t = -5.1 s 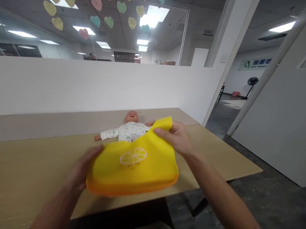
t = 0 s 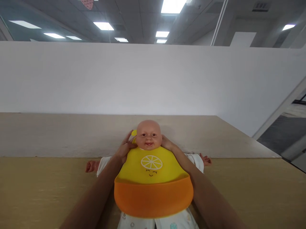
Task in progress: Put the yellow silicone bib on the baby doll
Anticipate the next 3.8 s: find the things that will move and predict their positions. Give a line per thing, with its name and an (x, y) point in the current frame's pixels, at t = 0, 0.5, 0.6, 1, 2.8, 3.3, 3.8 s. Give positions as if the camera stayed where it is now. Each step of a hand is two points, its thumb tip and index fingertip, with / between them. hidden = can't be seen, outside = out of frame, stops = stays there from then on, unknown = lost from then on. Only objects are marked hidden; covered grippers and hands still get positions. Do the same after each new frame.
left hand: (138, 147)/(134, 130) (138, 147)/(137, 134) (139, 147)/(137, 134) (138, 140)/(136, 135) (140, 142)/(139, 141) (142, 145)/(141, 143) (140, 144)/(141, 144)

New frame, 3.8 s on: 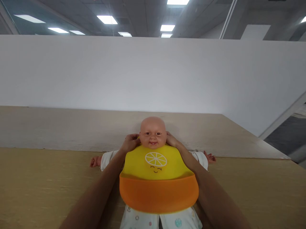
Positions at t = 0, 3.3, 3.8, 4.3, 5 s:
left hand: (144, 141)/(144, 140) (139, 136)/(134, 141) (141, 135)/(139, 138) (144, 137)/(144, 137) (144, 135)/(144, 135)

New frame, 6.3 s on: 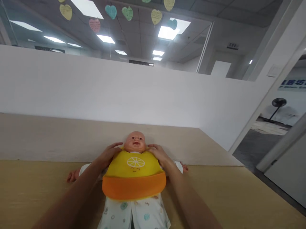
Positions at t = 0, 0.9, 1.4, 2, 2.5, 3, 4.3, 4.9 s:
yellow silicone bib with orange pocket: (135, 173) (132, 170) (131, 165) (132, 167) stops
left hand: (122, 151)/(124, 146) (121, 149)/(122, 150) (122, 149)/(122, 149) (118, 153)/(119, 146) (122, 153)/(121, 153) (100, 162)/(103, 155) (92, 170)/(93, 168) (89, 171)/(92, 166)
right hand: (147, 152)/(146, 147) (149, 153)/(147, 152) (150, 150)/(149, 147) (150, 153)/(149, 149) (150, 151)/(149, 149) (164, 158)/(161, 155) (173, 166)/(170, 164) (174, 166)/(171, 163)

